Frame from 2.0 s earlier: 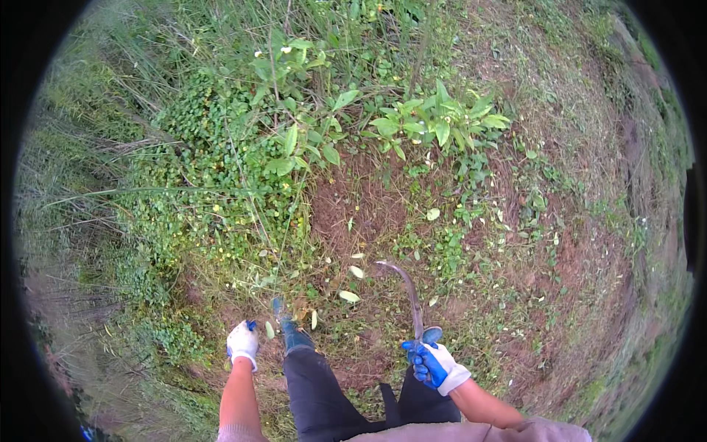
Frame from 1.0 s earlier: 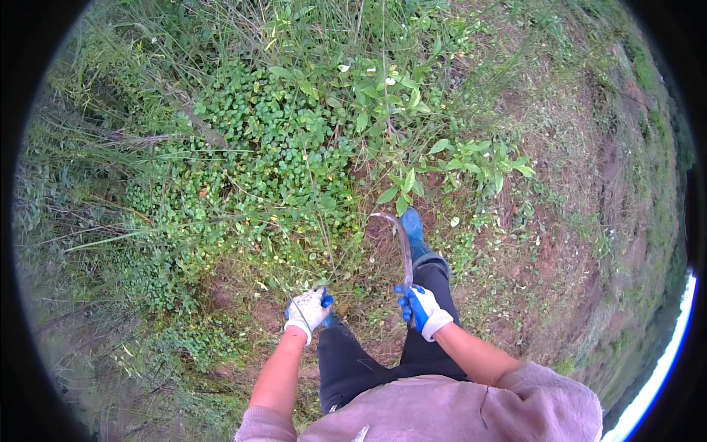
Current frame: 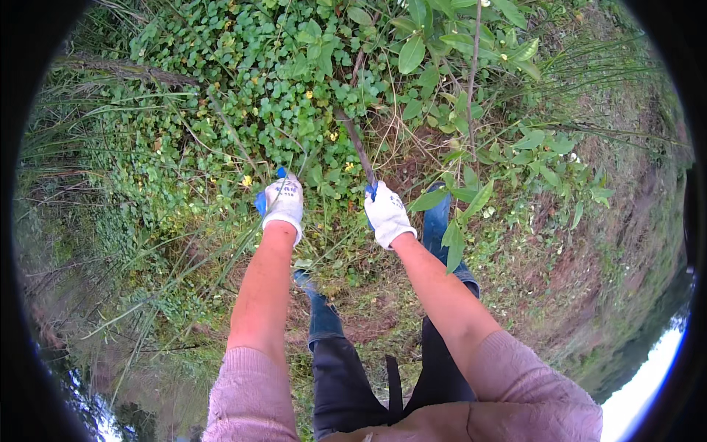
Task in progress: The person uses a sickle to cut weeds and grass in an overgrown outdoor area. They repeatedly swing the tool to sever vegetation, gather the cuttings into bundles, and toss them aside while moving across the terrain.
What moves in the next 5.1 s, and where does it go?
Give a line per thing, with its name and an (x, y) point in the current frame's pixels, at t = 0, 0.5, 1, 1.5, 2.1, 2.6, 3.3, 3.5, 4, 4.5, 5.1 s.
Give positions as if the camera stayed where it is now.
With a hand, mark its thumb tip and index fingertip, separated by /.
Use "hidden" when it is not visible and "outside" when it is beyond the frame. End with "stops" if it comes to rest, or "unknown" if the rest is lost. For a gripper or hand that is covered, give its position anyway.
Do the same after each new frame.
curved metal sickle: (360, 151) (395, 177) (361, 186) (362, 252) (440, 283) (289, 276) (283, 426) hidden hidden (100, 413) (79, 381)
dry brown woody stalk: (359, 61) (359, 61) (359, 61) (354, 40) (259, 178) (227, 422) (126, 379) hidden hidden (111, 382) outside
left hand: (288, 190)/(285, 181) (268, 287)/(246, 250) (336, 159)/(304, 114) (341, 134)/(333, 144) (237, 352)/(234, 347) outside (157, 420)/(156, 415) (127, 409)/(127, 399) outside/(186, 438) (155, 419)/(158, 416) outside/(205, 439)
right hand: (368, 197)/(372, 196) (381, 230)/(378, 234) (358, 235)/(357, 237) (360, 308)/(356, 308) (386, 368)/(380, 351) (231, 371)/(233, 307) (300, 430)/(277, 405) outside outside outside/(172, 433) (145, 419)/(128, 396)

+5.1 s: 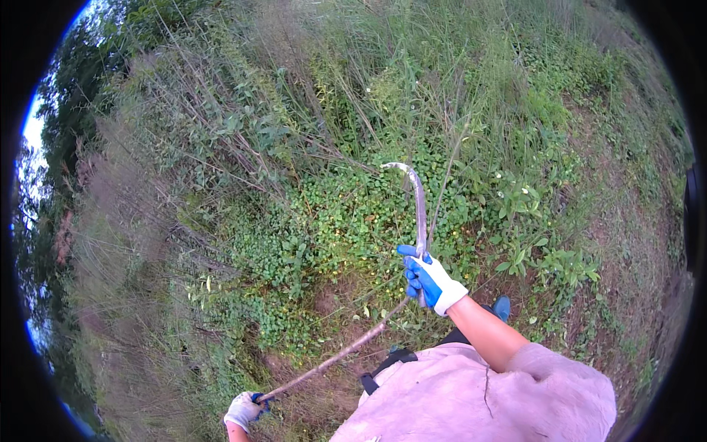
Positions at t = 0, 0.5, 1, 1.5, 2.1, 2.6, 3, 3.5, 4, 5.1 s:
curved metal sickle: (421, 219) (428, 175) (293, 294) (294, 288) (321, 274) (322, 285) (336, 286) (380, 298) (459, 300) (488, 319)
dry brown woody stalk: (348, 350) (192, 337) (245, 261) (234, 308) (219, 395) outside hidden hidden hidden hidden
left hand: (263, 405)/(265, 402) (222, 349)/(222, 339) (280, 306)/(301, 269) (273, 320)/(277, 298) (251, 385)/(246, 382) outside/(221, 441) unknown
right hand: (409, 260)/(402, 252) (425, 280)/(413, 270) (357, 358)/(348, 358) (353, 343)/(345, 338) (359, 316)/(352, 308) (358, 320)/(351, 312) (371, 320)/(363, 314) (408, 318)/(407, 316) (465, 324)/(466, 326) (483, 333)/(482, 335)

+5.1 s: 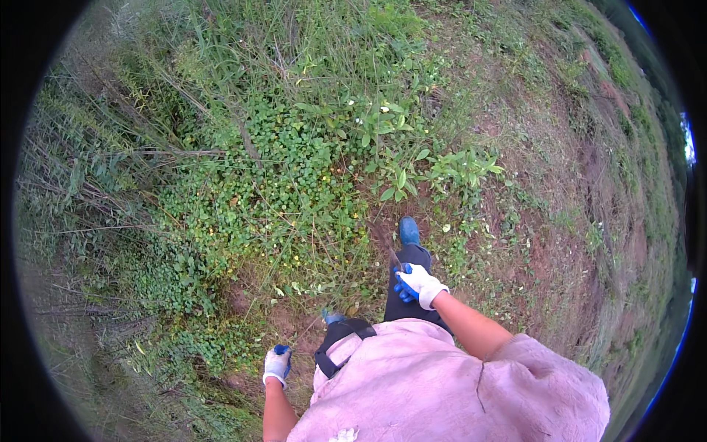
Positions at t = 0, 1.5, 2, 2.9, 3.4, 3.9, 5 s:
curved metal sickle: (394, 257) (409, 258) (410, 237) (414, 222) (403, 203) (377, 196) (408, 223)
bunch of cut green weeds: hidden hidden hidden hidden hidden (348, 201) (326, 237)
left hand: (289, 350)/(288, 353) (346, 296)/(333, 298) (338, 307)/(328, 305) (389, 267)/(382, 263) (395, 231)/(392, 216) (365, 206)/(360, 182) (339, 250)/(339, 252)
right hand: (396, 274)/(396, 275) (410, 264)/(412, 269) (417, 259)/(415, 264) (415, 237)/(411, 239) (408, 219)/(405, 218) (388, 209)/(383, 201) (422, 231)/(417, 225)

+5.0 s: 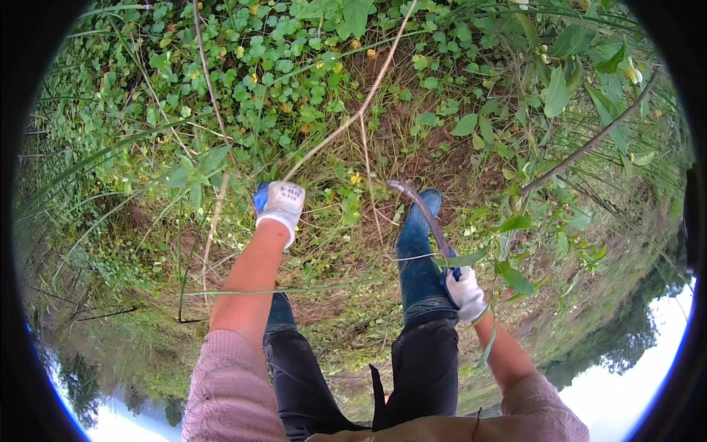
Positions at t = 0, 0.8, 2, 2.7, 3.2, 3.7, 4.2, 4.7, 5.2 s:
curved metal sickle: (432, 224) (380, 242) (348, 232) (346, 251) (326, 253) (332, 133) (285, 142) (261, 144) (248, 152)
bunch of cut green weeds: (276, 171) (324, 139) (273, 163) (266, 209) (259, 132) (242, 127) (230, 142) (214, 162) (196, 161)
left hand: (293, 201)/(292, 201) (359, 164)/(335, 114) (281, 192)/(281, 187) (281, 239)/(280, 227) (302, 167)/(288, 108) (257, 141)/(252, 137) (239, 159)/(239, 155) (226, 171)/(234, 139) (212, 175)/(211, 164)
right hand: (444, 259)/(443, 240) (379, 301)/(378, 276) (355, 285)/(366, 258) (360, 307)/(366, 281) (336, 298)/(341, 272) (343, 218)/(350, 186) (318, 202)/(317, 181) (291, 182)/(290, 164) (295, 197)/(292, 177)

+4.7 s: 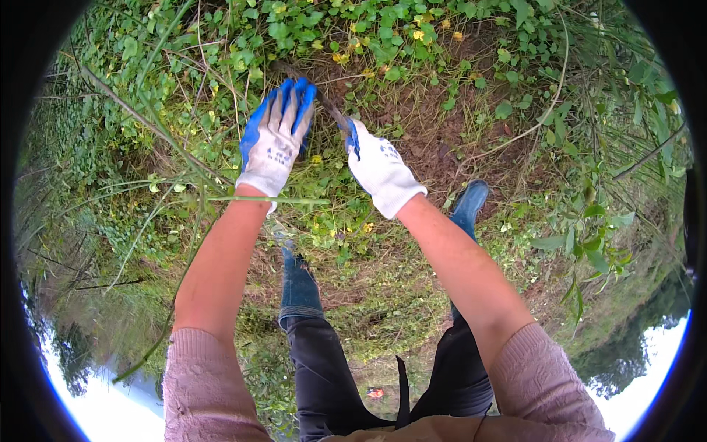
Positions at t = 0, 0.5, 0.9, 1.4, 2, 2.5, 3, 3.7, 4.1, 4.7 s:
curved metal sickle: (328, 106) (311, 113) (328, 124) (374, 175) (391, 189) (376, 166) (400, 170) (416, 211) (465, 205) (402, 200)
bunch of cut green weeds: (276, 116) (244, 118) (265, 188) (266, 186) (299, 158) (303, 205) (323, 202) (349, 226) (322, 225) (302, 227)
left hand: (282, 131)/(299, 96) (257, 138)/(256, 126) (282, 210)/(281, 197) (288, 207)/(271, 165) (313, 167)/(310, 168) (323, 227)/(321, 228) (354, 194)/(298, 162) (374, 242)/(373, 240) (347, 256)/(336, 232) (313, 249)/(318, 236)
right hand: (358, 150)/(357, 132) (361, 168)/(358, 146) (367, 196)/(369, 174) (390, 246)/(399, 224) (413, 257)/(416, 235) (422, 227)/(422, 211) (450, 219)/(445, 197) (464, 230)/(464, 218) (501, 240)/(503, 232) (444, 231)/(446, 222)

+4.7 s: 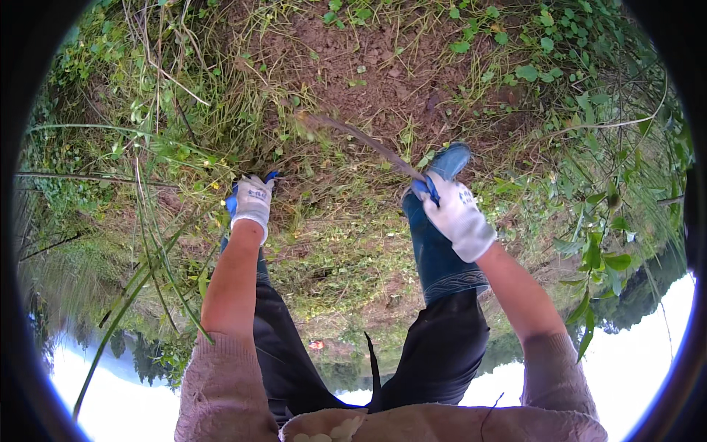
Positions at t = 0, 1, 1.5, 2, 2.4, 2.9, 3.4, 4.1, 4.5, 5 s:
curved metal sickle: (378, 147) (307, 86) (301, 102) (290, 106) (283, 103) (308, 130) (324, 162) (364, 211) (352, 207) (248, 250)
bunch of cut green weeds: (249, 166) (236, 90) (226, 139) (222, 151) (230, 132) (255, 191) (267, 212) (254, 205) (238, 190) (199, 199)
left hand: (258, 194)/(266, 178) (252, 107)/(244, 98) (242, 156)/(242, 155) (258, 160)/(208, 130) (242, 134)/(240, 135) (285, 207)/(284, 205) (294, 241)/(293, 238) (280, 238)/(276, 224) (260, 201)/(224, 192) (191, 203)/(192, 209)
right hand: (424, 195)/(427, 184) (353, 136)/(358, 128) (359, 146)/(367, 136) (340, 143)/(349, 137) (342, 141)/(349, 133) (361, 162)/(370, 155) (372, 190)/(378, 184) (389, 258)/(397, 256) (359, 252)/(364, 254) (286, 296)/(289, 287)

